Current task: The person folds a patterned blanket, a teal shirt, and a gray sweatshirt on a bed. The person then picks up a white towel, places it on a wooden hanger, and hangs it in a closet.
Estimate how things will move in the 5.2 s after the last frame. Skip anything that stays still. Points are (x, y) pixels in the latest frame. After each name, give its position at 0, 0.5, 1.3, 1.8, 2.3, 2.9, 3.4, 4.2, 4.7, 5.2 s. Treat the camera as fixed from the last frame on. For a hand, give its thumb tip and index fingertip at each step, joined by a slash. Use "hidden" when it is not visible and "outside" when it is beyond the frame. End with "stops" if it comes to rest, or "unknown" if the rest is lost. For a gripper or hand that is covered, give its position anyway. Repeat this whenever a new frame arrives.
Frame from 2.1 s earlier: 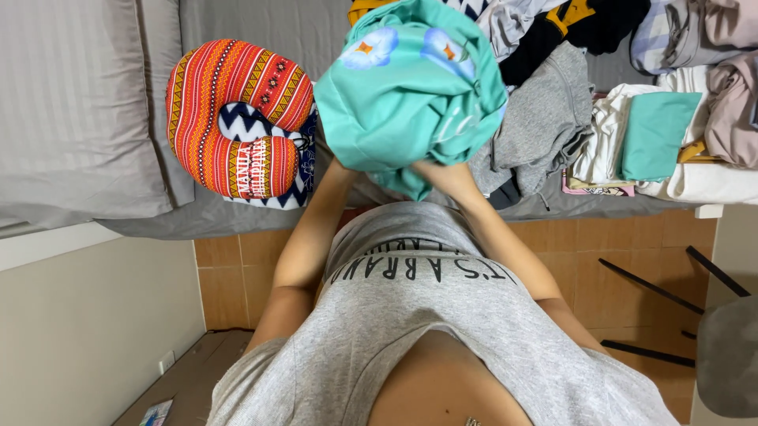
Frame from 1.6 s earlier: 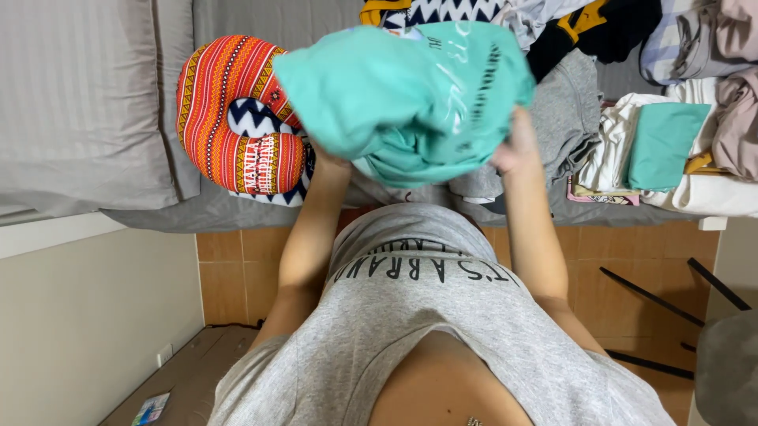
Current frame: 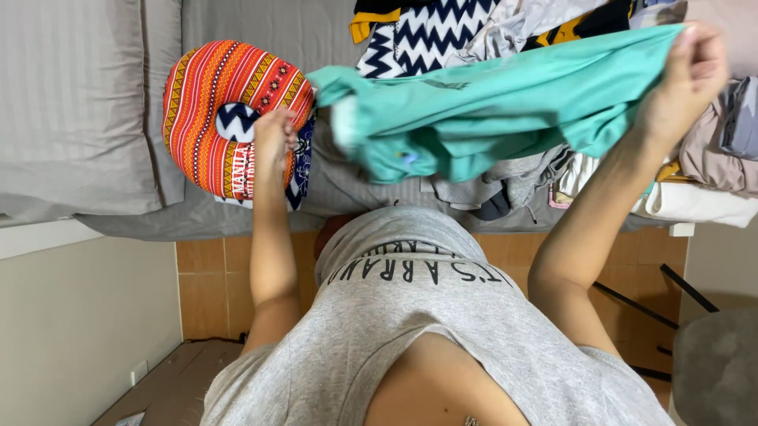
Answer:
teal printed shirt: (486, 106) (483, 148) (487, 56) (457, 80) (423, 93) (448, 102) (445, 63) (468, 49) outside outside
left hand: (288, 111)/(293, 115) (471, 135)/(479, 99) (305, 42)/(306, 28) (437, 103)/(434, 35) (376, 13)/outside (255, 62)/(259, 60) outside outside outside outside
right hand: (680, 31)/(674, 38) (489, 123)/(488, 110) (735, 47)/(748, 10) (549, 61)/(553, 53) (443, 152)/(448, 130) (744, 120)/(740, 117) (688, 7)/(680, 12) (514, 1)/outside unknown

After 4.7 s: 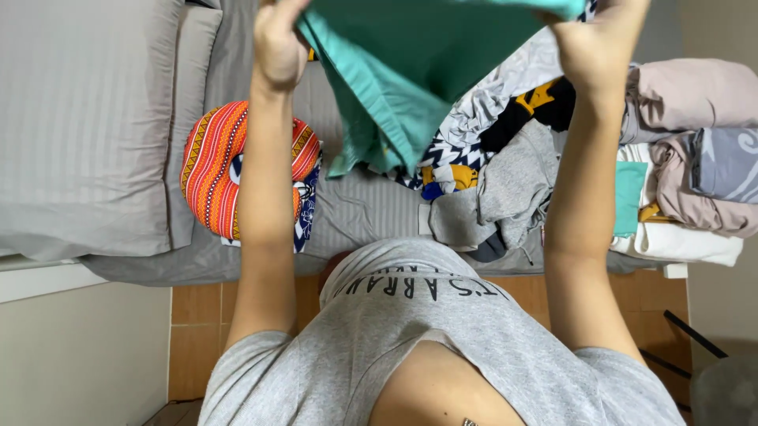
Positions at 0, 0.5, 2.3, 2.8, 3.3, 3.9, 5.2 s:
teal printed shirt: (415, 65) (427, 57) (399, 85) (405, 69) (377, 180) (376, 158) (376, 191)
left hand: outside outside (343, 13)/(337, 7) unknown

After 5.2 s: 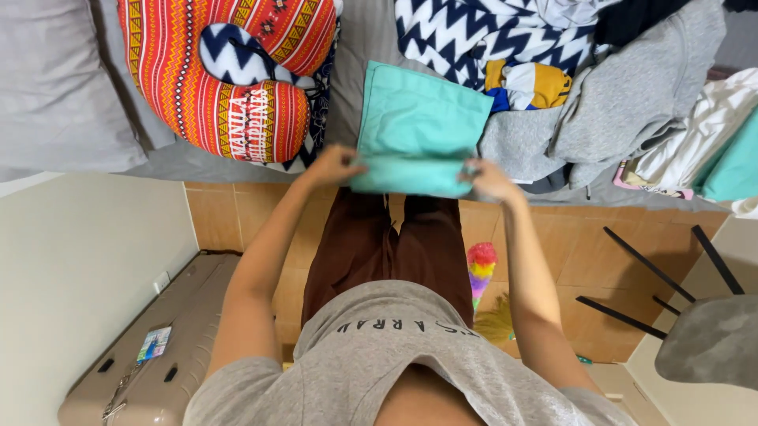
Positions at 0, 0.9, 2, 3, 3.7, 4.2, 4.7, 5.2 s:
teal printed shirt: (419, 133) (417, 104) outside outside outside stops
gray zip-up sweatshirt: (622, 97) (622, 97) (622, 97) (622, 102) (549, 103) (498, 109) (478, 117) (448, 100)
left hand: (363, 169)/(361, 164) (381, 85)/(358, 65) outside (703, 95)/(706, 43) (586, 161)/(565, 166) (442, 105)/(446, 74) (461, 133)/(458, 106) (504, 161)/(503, 64)
right hand: (458, 177)/(459, 169) (450, 108)/(469, 100) outside outside (610, 142)/(626, 105) (504, 224)/(458, 225) (512, 161)/(495, 158) (557, 122)/(506, 85)

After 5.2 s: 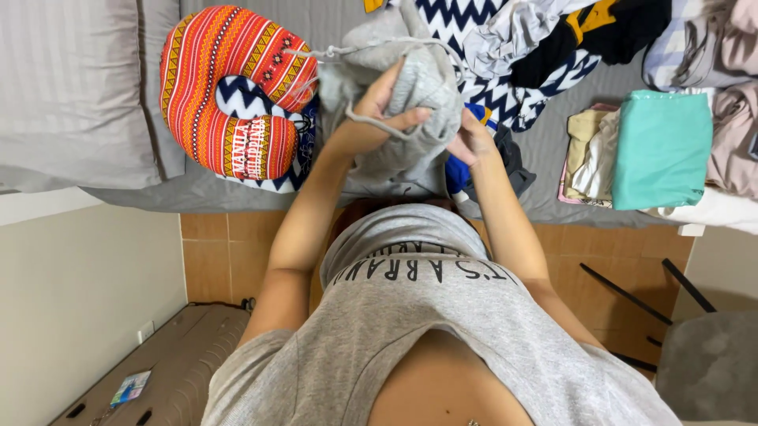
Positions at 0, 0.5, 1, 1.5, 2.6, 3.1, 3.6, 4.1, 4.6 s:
gray zip-up sweatshirt: (397, 106) (426, 100) (454, 85) (439, 92) (404, 139) (419, 136) stops
left hand: (422, 112)/(413, 52) (377, 93)/(372, 71) (362, 44)/(355, 13) (353, 53)/(353, 38) (429, 186)/(435, 167) (589, 275)/(601, 266) (686, 311)/(702, 306) outside outside/(742, 95)
right hand: (472, 109)/(437, 93) (484, 77)/(513, 25) (584, 37)/(611, 24) unknown

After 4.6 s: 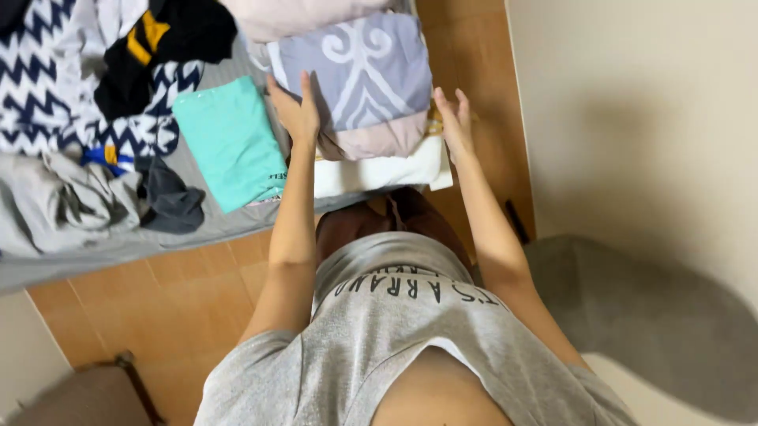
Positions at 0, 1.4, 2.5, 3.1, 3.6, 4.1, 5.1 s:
folded lavender patterned and pink linens: (355, 83) (455, 193) (568, 294) (582, 299) (577, 310) stops
wooden hanger: (401, 114) (401, 114) (401, 114) (401, 114) (401, 114) (401, 114) (382, 187)
wooden hanger: (397, 105) (397, 105) (397, 105) (397, 105) (397, 105) (397, 105) (391, 179)
left hand: (307, 75)/(268, 71) (435, 180)/(425, 158) (582, 274)/(563, 264) (587, 303)/(608, 296) (490, 268)/(500, 246) (360, 153)/(344, 123) (328, 220)/(326, 233)
right hand: (439, 93)/(456, 90) (505, 241)/(497, 225) (593, 324)/(576, 319) (581, 304)/(600, 305) (547, 296)/(573, 301) (413, 157)/(432, 141) (379, 180)/(392, 154)

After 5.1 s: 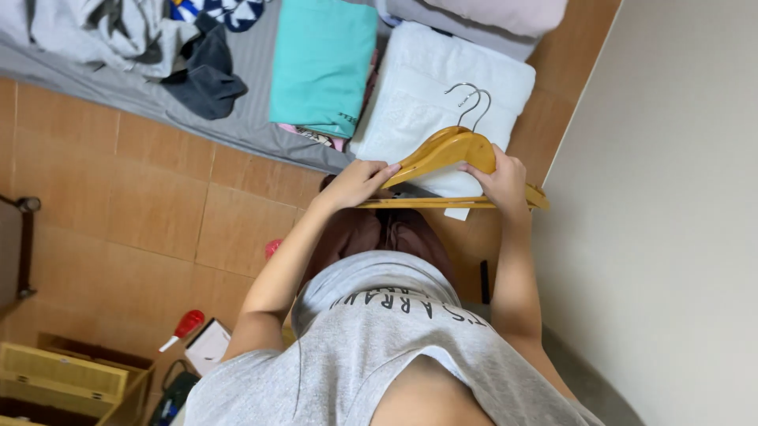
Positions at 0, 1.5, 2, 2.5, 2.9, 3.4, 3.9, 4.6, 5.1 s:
wooden hanger: (448, 173) (211, 53) (209, 66) stops
wooden hanger: (457, 170) (227, 18) outside (469, 164) (508, 185) (499, 135) (507, 146) (517, 169) (536, 171)
white towel-like cloth with black label: (444, 109) (444, 109) (444, 109) (444, 109) (432, 125) (456, 120) (461, 144) (461, 154) (460, 162)
left hand: (398, 171)/(383, 182) (163, 75)/(172, 78) (159, 55)/(152, 49) (367, 114)/(370, 83) (382, 144)/(350, 125) (469, 192)/(464, 160) (440, 132)/(424, 127) (477, 213)/(498, 189) (415, 151)/(416, 147)
right hand: (458, 164)/(480, 149) (186, 8)/(177, 2) outside (479, 162)/(485, 169) (524, 193)/(526, 204) (473, 163)/(495, 172) (491, 196)/(509, 182) (524, 154)/(511, 151) (522, 187)/(535, 169)

